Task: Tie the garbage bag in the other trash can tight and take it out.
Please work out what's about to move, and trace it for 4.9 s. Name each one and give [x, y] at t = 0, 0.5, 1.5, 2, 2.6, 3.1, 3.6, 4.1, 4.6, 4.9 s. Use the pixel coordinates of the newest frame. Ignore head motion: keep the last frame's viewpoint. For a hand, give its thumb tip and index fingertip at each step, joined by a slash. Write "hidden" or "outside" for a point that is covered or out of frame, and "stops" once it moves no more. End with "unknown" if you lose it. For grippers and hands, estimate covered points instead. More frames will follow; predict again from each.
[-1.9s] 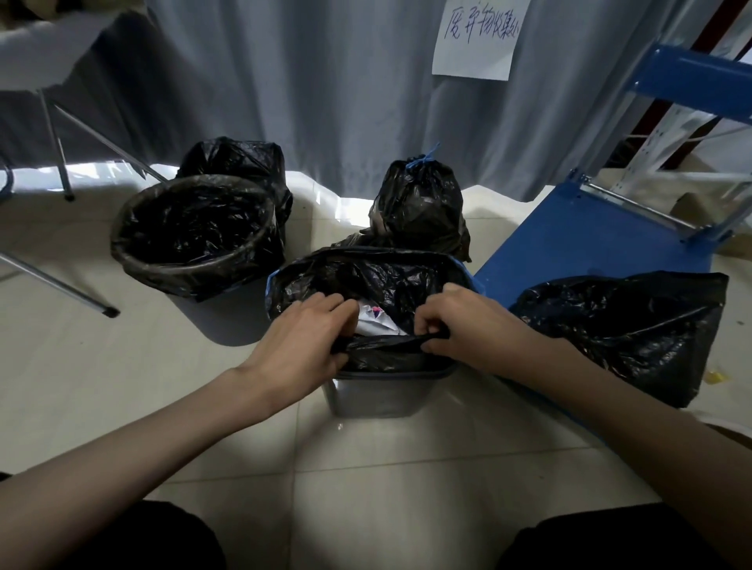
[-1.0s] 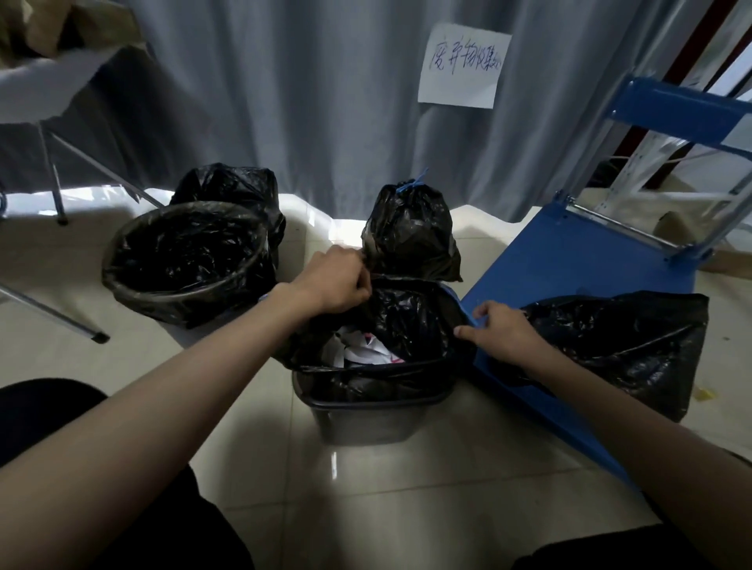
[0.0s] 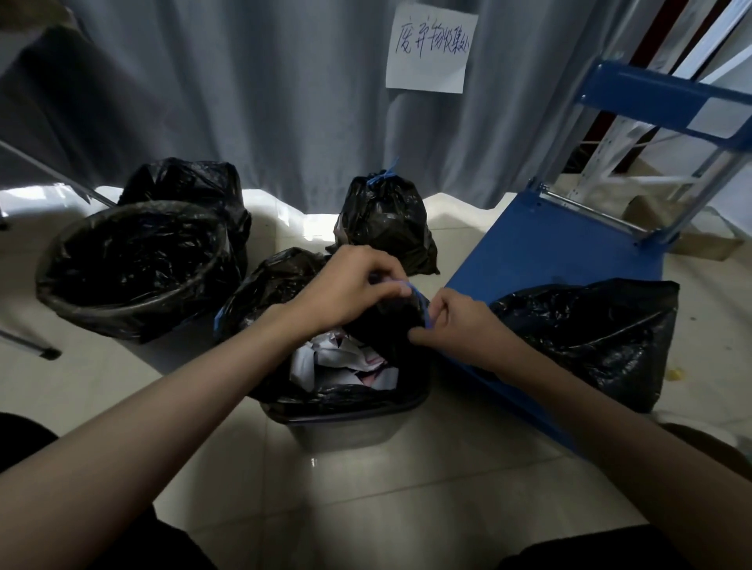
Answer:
black garbage bag with blue drawstring: [338, 344] [348, 346] [353, 346] [345, 343] [328, 350] [331, 351] [326, 364] [326, 361] stops
left hand: [409, 289]/[407, 290] [386, 229]/[387, 234] [367, 297]/[355, 292] [274, 291]/[268, 275] [287, 294]/[278, 283] [283, 289]/[283, 283] [267, 230]/[256, 242] [266, 208]/[265, 215] [278, 209]/[278, 214] [296, 225]/[271, 209]
right hand: [410, 333]/[430, 323] [418, 364]/[435, 352] [428, 267]/[420, 276] [378, 272]/[400, 242] [320, 273]/[321, 275] [294, 284]/[284, 258] [315, 311]/[334, 319] [275, 287]/[291, 251] [293, 281]/[296, 278] [297, 268]/[300, 282]

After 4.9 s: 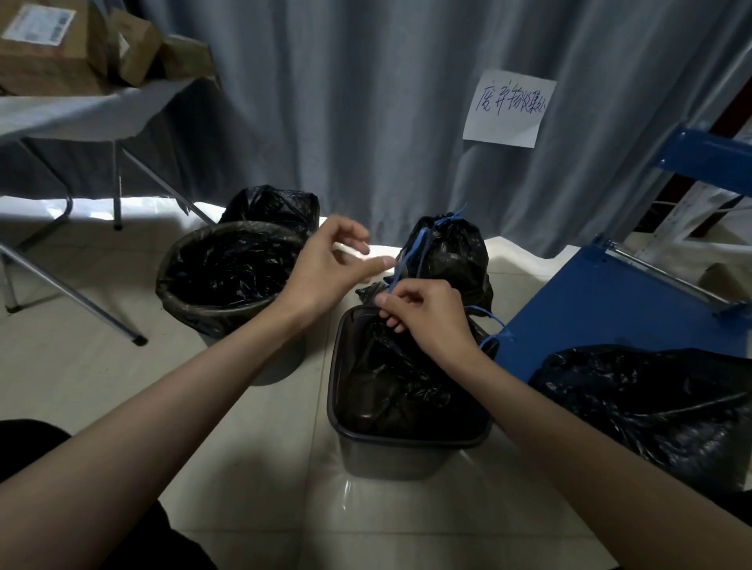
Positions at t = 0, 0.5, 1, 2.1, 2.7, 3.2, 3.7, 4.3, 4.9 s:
black garbage bag with blue drawstring: [402, 385] [405, 384] [407, 391] [410, 387] [414, 389] [412, 384] [409, 388] [413, 392] [417, 395]
left hand: [393, 260]/[370, 243] [363, 346]/[360, 345] [395, 361]/[387, 300] [404, 334]/[404, 333] [406, 289]/[406, 290] [427, 267]/[430, 229] [400, 300]/[397, 298] [442, 324]/[431, 320] [445, 327]/[432, 327]
right hand: [382, 296]/[383, 309] [396, 280]/[388, 300] [412, 279]/[409, 302] [489, 321]/[489, 337] [465, 245]/[444, 251] [409, 271]/[393, 304] [440, 274]/[420, 288] [442, 287]/[441, 299] [443, 301]/[439, 321]

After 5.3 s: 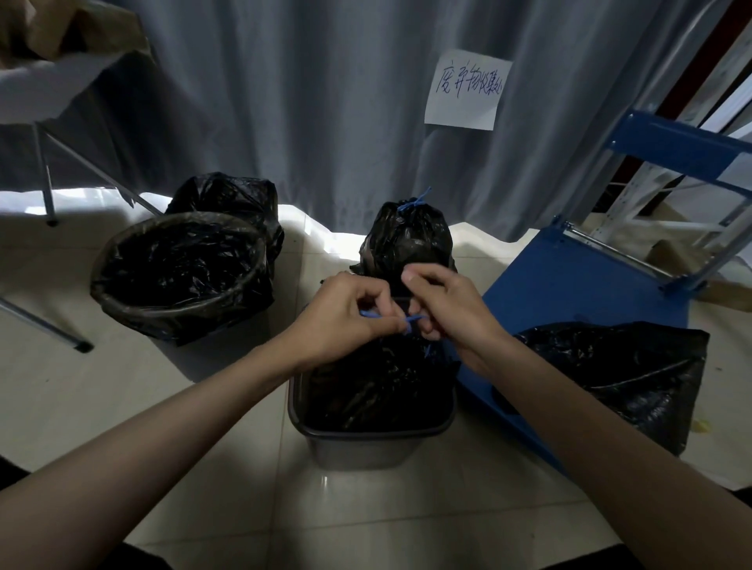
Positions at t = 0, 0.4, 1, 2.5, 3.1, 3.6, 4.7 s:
left hand: [402, 326]/[384, 328] [383, 300]/[370, 301] [331, 308]/[317, 309] [400, 370]/[378, 335] [390, 354]/[387, 345] [395, 369]/[383, 348] [379, 288]/[376, 287]
right hand: [405, 275]/[399, 277] [371, 317]/[392, 308] [468, 345]/[452, 364] [423, 356]/[423, 367] [420, 360]/[416, 365] [397, 345]/[386, 341] [384, 326]/[368, 330]

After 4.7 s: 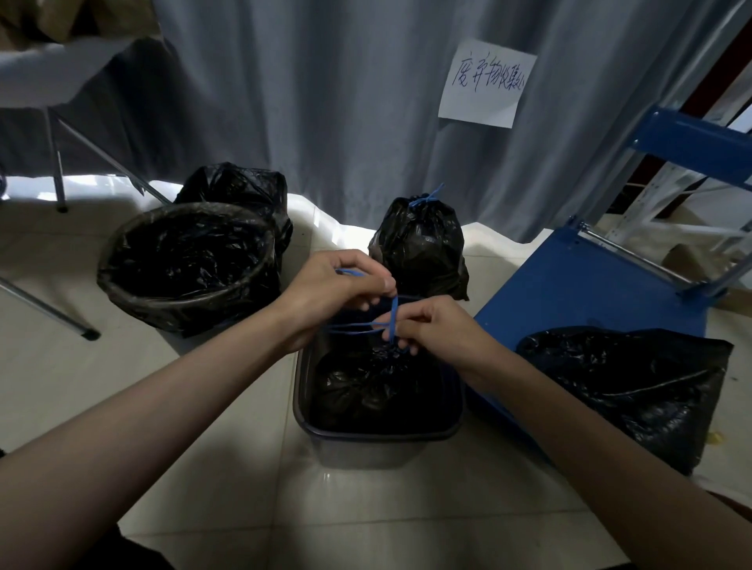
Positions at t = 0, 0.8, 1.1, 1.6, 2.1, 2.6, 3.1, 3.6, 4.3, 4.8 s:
black garbage bag with blue drawstring: [374, 385] [375, 385] [375, 387] [380, 392] [379, 390] [386, 399] [378, 384] stops
left hand: [391, 287]/[388, 285] [395, 317]/[369, 328] [396, 320]/[373, 325] [406, 335]/[399, 336] [408, 335]/[393, 331] [422, 338]/[404, 329] [389, 327]/[398, 334] [384, 317]/[393, 324] [387, 328]/[386, 334] [376, 340]/[372, 341]
right hand: [394, 325]/[377, 329] [408, 302]/[398, 306] [403, 306]/[395, 311] [393, 313]/[399, 314] [405, 299]/[410, 322] [403, 317]/[403, 331] [400, 327]/[409, 299] [428, 297]/[449, 288] [396, 340]/[403, 341] [409, 367]/[417, 367]

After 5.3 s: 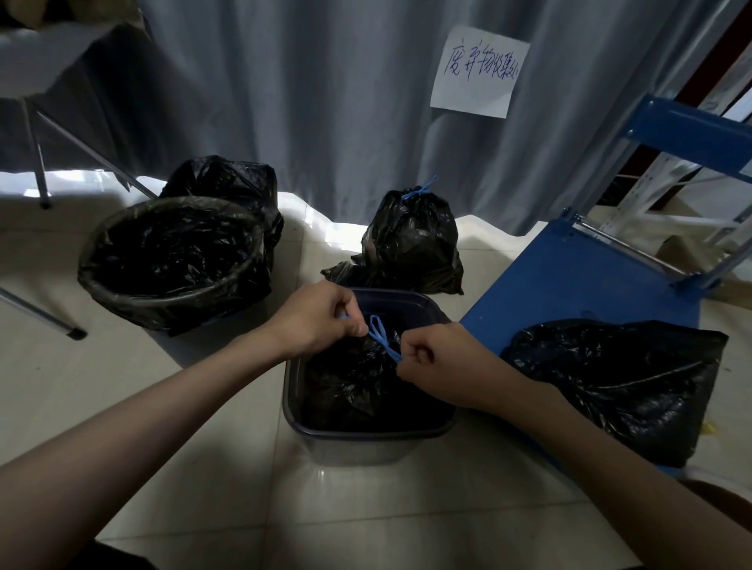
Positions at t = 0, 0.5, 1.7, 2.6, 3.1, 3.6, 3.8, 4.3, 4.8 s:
left hand: [364, 328]/[358, 328] [368, 321]/[360, 323] [346, 329]/[335, 334] [349, 329]/[332, 331] [364, 283]/[344, 303] [377, 322]/[374, 311] [377, 320]/[370, 313] [362, 324]/[357, 320] [379, 338]/[374, 336]
right hand: [398, 362]/[422, 367] [388, 359]/[420, 376] [379, 334]/[366, 347] [385, 308]/[371, 314] [357, 324]/[349, 327] [385, 310]/[364, 323] [383, 310]/[367, 318] [386, 313]/[381, 310] [383, 316]/[377, 314]

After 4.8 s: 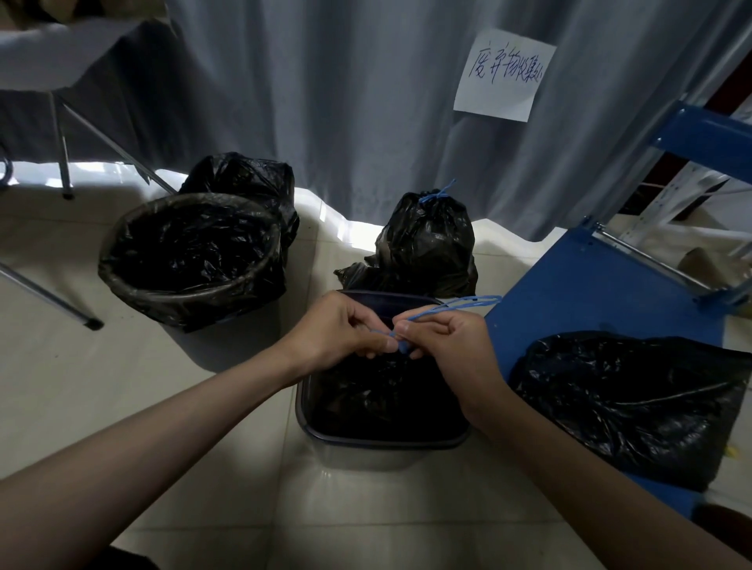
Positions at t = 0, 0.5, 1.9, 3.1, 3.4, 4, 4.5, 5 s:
left hand: [396, 346]/[390, 343] [404, 345]/[391, 345] [394, 330]/[386, 338] [388, 325]/[375, 329] [380, 337]/[370, 335] [374, 328]/[362, 332] [391, 326]/[377, 324] [382, 345]/[365, 339]
right hand: [401, 323]/[395, 321] [408, 323]/[393, 331] [399, 345]/[402, 340] [408, 380]/[416, 381] [388, 365]/[389, 373] [393, 380]/[400, 403] [383, 375]/[405, 351] [399, 345]/[383, 339]

